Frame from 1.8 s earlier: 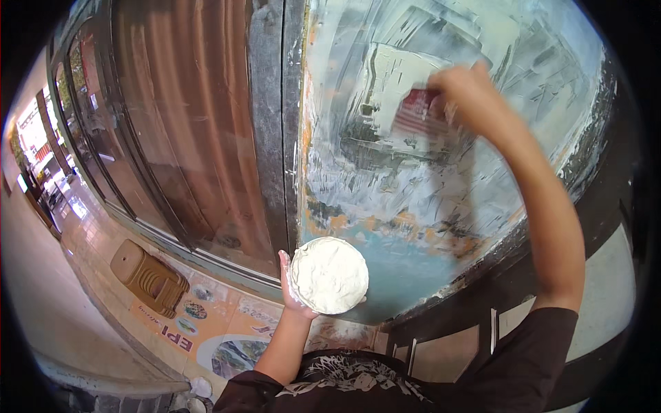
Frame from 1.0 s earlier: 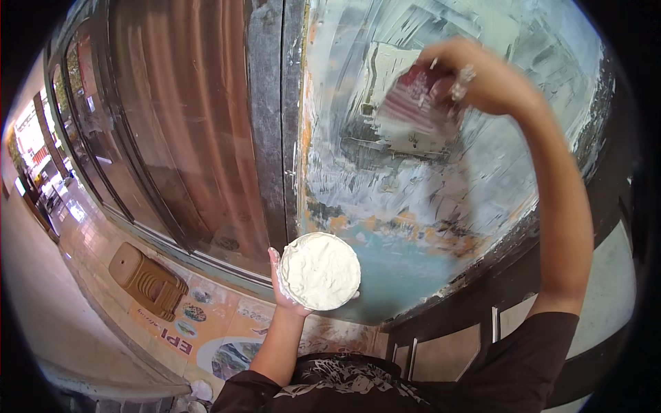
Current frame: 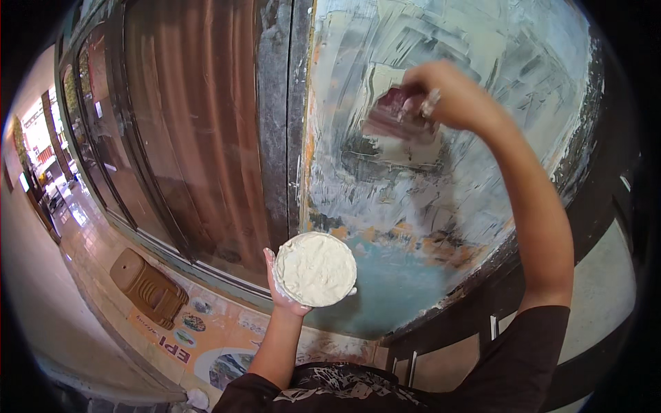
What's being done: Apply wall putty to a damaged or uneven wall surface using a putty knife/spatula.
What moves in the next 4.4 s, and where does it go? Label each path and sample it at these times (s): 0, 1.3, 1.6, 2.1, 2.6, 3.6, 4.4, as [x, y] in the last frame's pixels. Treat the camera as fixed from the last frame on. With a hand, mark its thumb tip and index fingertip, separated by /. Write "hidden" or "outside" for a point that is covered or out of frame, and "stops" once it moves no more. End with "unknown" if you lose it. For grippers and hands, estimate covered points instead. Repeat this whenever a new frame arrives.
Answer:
dark red putty scraper: [401, 116] [432, 44] [403, 102] [398, 103] [391, 115] [400, 138] [419, 51]
round tub of white putty: [315, 269] [300, 255] [301, 256] [299, 257] [299, 258] [300, 264] [297, 264]
left hand: [264, 250]/[311, 236] [248, 239]/[294, 223] [249, 241]/[294, 224] [248, 241]/[294, 225] [249, 242]/[293, 227] [250, 247]/[293, 233] [248, 249]/[291, 234]
right hand: [417, 93]/[414, 81] [446, 47]/[444, 44] [423, 86]/[418, 79] [423, 86]/[411, 77] [416, 92]/[406, 86] [423, 114]/[410, 106] [432, 53]/[430, 48]

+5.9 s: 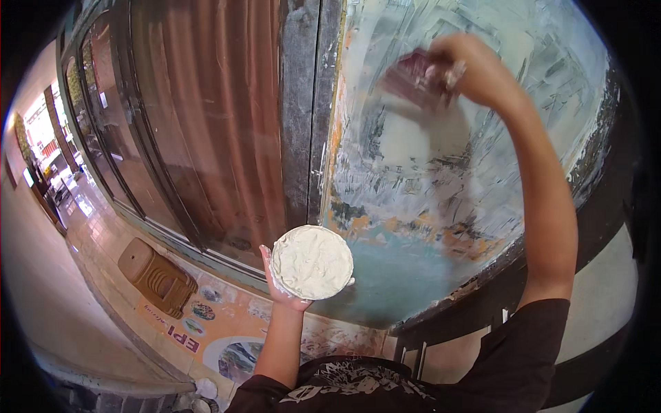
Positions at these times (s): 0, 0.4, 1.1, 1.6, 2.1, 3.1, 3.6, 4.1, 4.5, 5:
dark red putty scraper: [419, 81] [422, 50] [410, 173] [410, 166] [411, 172] [410, 113] [432, 111] [433, 103] [491, 39] [494, 36]
round tub of white putty: [312, 262] [314, 262] [313, 265] [313, 263] [311, 263] [306, 260] [315, 261] [322, 262] [331, 260] [336, 260]
left hand: [261, 248]/[307, 232] [263, 247]/[307, 231] [261, 251]/[306, 234] [262, 249]/[306, 233] [259, 250]/[305, 233] [257, 244]/[301, 229] [265, 247]/[310, 230] [271, 249]/[318, 231] [279, 245]/[326, 228] [284, 243]/[330, 226]
right hand: [439, 79]/[432, 72] [435, 47]/[438, 40] [420, 139]/[413, 136] [419, 136]/[415, 134] [420, 143]/[416, 140] [437, 93]/[435, 86] [460, 96]/[456, 90] [464, 94]/[462, 91] [504, 45]/[502, 39] [506, 41]/[507, 41]

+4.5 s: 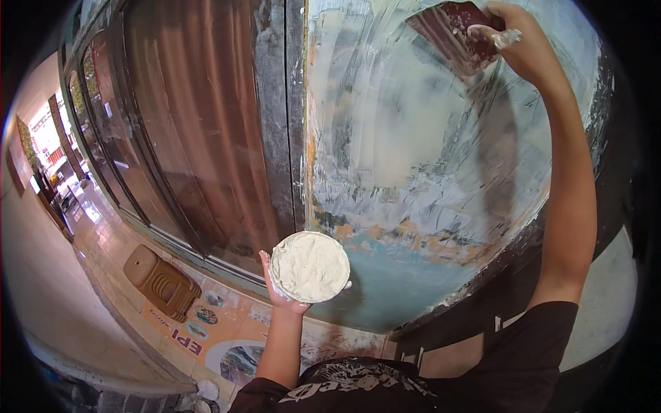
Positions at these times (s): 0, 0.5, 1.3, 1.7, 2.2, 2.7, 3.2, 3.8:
dark red putty scraper: [454, 35] [458, 32] [405, 184] [402, 145] [459, 70] [475, 50] [480, 22] [414, 56]
right hand: [468, 40]/[466, 34] [470, 35]/[473, 36] [424, 168]/[419, 164] [434, 122]/[432, 119] [483, 65]/[480, 58] [498, 50]/[496, 45] [495, 24]/[495, 25] [436, 42]/[432, 36]

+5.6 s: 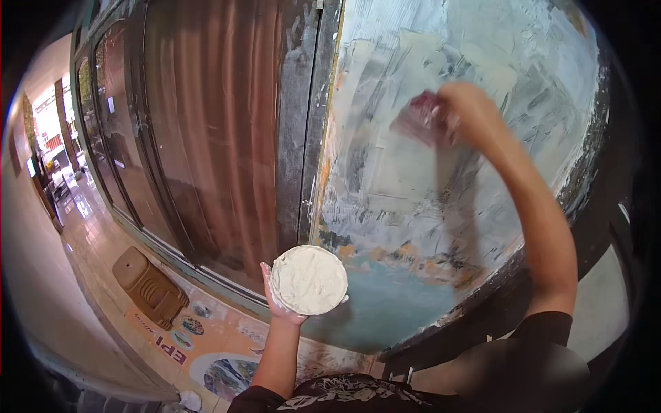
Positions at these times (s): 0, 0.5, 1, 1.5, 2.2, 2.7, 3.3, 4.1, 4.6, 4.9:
dark red putty scraper: [422, 120] [407, 126] [392, 180] [424, 123] [402, 177] [489, 77] [491, 64] [413, 171] [506, 48] [384, 207]
right hand: [451, 107]/[447, 103] [436, 111]/[431, 104] [414, 171]/[411, 162] [454, 108]/[454, 102] [433, 156]/[429, 148] [503, 73]/[504, 72] [507, 64]/[505, 63] [438, 157]/[435, 152] [522, 50]/[523, 55] [403, 186]/[399, 183]

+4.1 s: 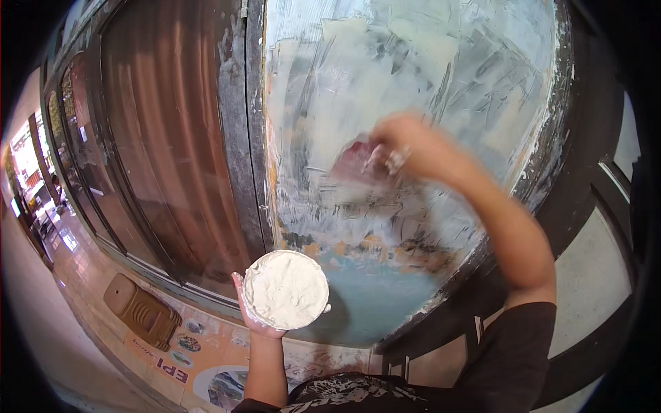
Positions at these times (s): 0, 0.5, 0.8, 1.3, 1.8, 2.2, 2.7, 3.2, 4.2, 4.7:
dark red putty scraper: [364, 162] [449, 18] [342, 202] [333, 131] [370, 14] [326, 182] [340, 161] [411, 43] [403, 104] [364, 168]
round tub of white putty: [285, 289] [282, 290] [273, 292] [259, 296] [258, 291] [258, 292] [256, 287] [265, 288] [283, 290] [301, 292]
right hand: [389, 144]/[385, 139] [466, 17]/[469, 22] [358, 178]/[354, 175] [358, 111]/[358, 107] [383, 4]/[385, 5] [343, 165]/[344, 161] [362, 130]/[358, 127] [435, 32]/[437, 30] [431, 90]/[427, 83] [389, 143]/[388, 137]

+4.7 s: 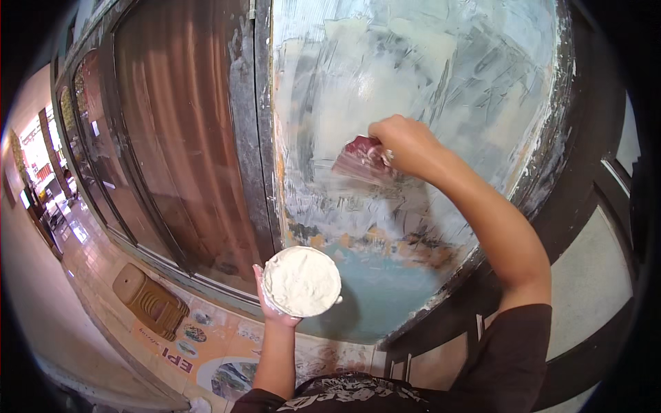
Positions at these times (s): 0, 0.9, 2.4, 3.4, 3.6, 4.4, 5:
dark red putty scraper: [364, 161] [337, 315] [325, 291] [325, 288] [330, 257] [386, 118] [435, 38]
round tub of white putty: [302, 281] [305, 318] [277, 297] [292, 296] [295, 275] [332, 231] [349, 230]
left hand: [252, 268]/[293, 252] [262, 305]/[305, 287] [238, 275]/[279, 265] [257, 272]/[296, 264] [258, 252]/[299, 241] [282, 208]/[332, 197] [302, 204]/[352, 196]
right hand: [387, 137]/[386, 131] [367, 317]/[366, 314] [338, 281]/[337, 270] [337, 275]/[334, 265] [347, 243]/[344, 233] [414, 98]/[413, 92] [452, 34]/[448, 18]

